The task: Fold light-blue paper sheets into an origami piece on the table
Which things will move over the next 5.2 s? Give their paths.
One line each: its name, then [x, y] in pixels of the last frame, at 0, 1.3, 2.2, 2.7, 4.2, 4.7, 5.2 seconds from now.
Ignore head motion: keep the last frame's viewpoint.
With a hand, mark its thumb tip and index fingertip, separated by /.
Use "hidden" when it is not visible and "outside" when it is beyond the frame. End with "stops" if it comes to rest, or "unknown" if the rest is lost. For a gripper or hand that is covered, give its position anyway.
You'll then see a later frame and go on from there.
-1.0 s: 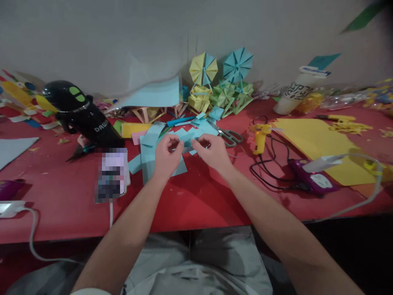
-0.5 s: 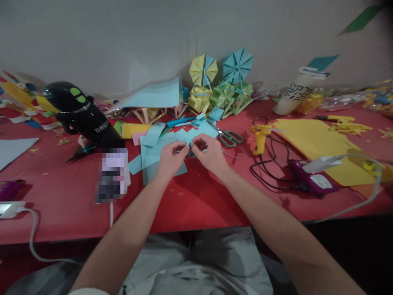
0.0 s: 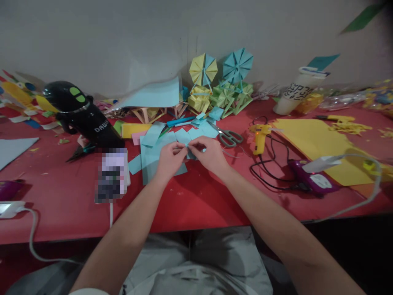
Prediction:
left hand: [189, 149]/[187, 150] [177, 145]/[178, 139] [188, 143]/[185, 141] [185, 141]/[183, 140] [193, 150]/[188, 148] [189, 146]/[185, 144] [193, 152]/[188, 144]
right hand: [191, 147]/[188, 149] [191, 151]/[177, 145] [193, 147]/[193, 138] [192, 146]/[194, 139] [191, 148]/[192, 145] [191, 151]/[196, 149] [192, 154]/[197, 156]

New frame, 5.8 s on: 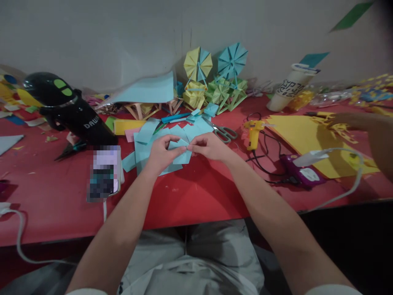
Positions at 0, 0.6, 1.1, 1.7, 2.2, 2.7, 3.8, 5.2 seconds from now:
folded light-blue origami paper: [181, 149] [182, 149] [183, 149] [186, 147] [185, 146] [186, 146] [182, 142] [180, 139]
left hand: [188, 148]/[182, 142] [183, 144]/[182, 148] [183, 142]/[179, 147] [188, 146]/[183, 140] [188, 147]/[184, 144] [187, 144]/[182, 146] [179, 139]/[176, 136] [181, 144]/[176, 135]
right hand: [185, 149]/[191, 153] [185, 149]/[192, 155] [186, 146]/[193, 151] [185, 144]/[195, 149] [187, 140]/[194, 147] [187, 138]/[192, 144] [187, 141]/[189, 137] [184, 142]/[181, 134]

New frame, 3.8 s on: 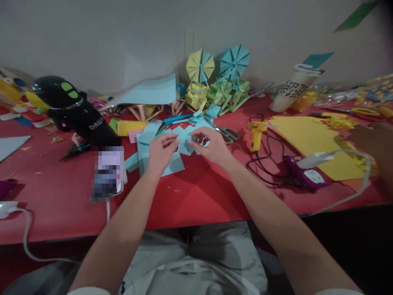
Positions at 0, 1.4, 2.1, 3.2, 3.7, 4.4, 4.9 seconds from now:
left hand: [181, 140]/[179, 137] [184, 145]/[179, 136] [182, 145]/[180, 132] [187, 144]/[183, 144] [186, 146]/[185, 145] [180, 141]/[183, 140] [184, 142]/[178, 138]
right hand: [190, 142]/[192, 138] [186, 143]/[183, 135] [188, 145]/[189, 144] [188, 142]/[191, 144] [190, 144]/[187, 146] [191, 145]/[185, 149] [189, 141]/[190, 143]

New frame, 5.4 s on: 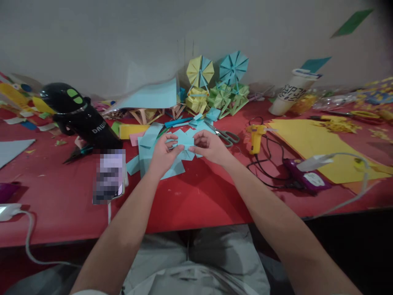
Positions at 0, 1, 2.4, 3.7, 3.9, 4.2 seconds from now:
left hand: [185, 146]/[177, 139] [189, 150]/[181, 142] [186, 150]/[182, 145] [186, 146]/[183, 138] [185, 146]/[185, 141] [185, 146]/[185, 144]
right hand: [187, 151]/[195, 141] [185, 147]/[198, 153] [184, 150]/[197, 152] [185, 148]/[187, 135] [187, 146]/[187, 136] [187, 146]/[187, 139]

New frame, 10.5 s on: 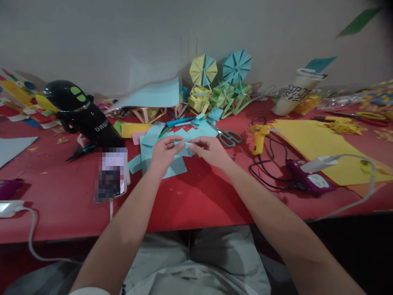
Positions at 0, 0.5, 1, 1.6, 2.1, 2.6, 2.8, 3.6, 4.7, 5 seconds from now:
folded light-blue origami paper: [186, 147] [188, 148] [187, 151] [189, 151] [189, 152] [187, 150] [187, 141] [191, 150] [190, 155] [190, 156]
left hand: [186, 143]/[184, 140] [187, 146]/[185, 144] [186, 149]/[187, 147] [190, 150]/[189, 151] [189, 149]/[187, 152] [185, 145]/[183, 150] [181, 139]/[182, 142] [192, 153]/[191, 141] [191, 150]/[188, 152] [190, 149]/[188, 153]
right hand: [189, 146]/[187, 145] [189, 148]/[190, 148] [188, 151]/[190, 151] [189, 153]/[191, 153] [188, 149]/[191, 153] [188, 145]/[190, 147] [191, 137]/[196, 148] [191, 147]/[200, 153] [191, 151]/[191, 156] [193, 152]/[194, 156]

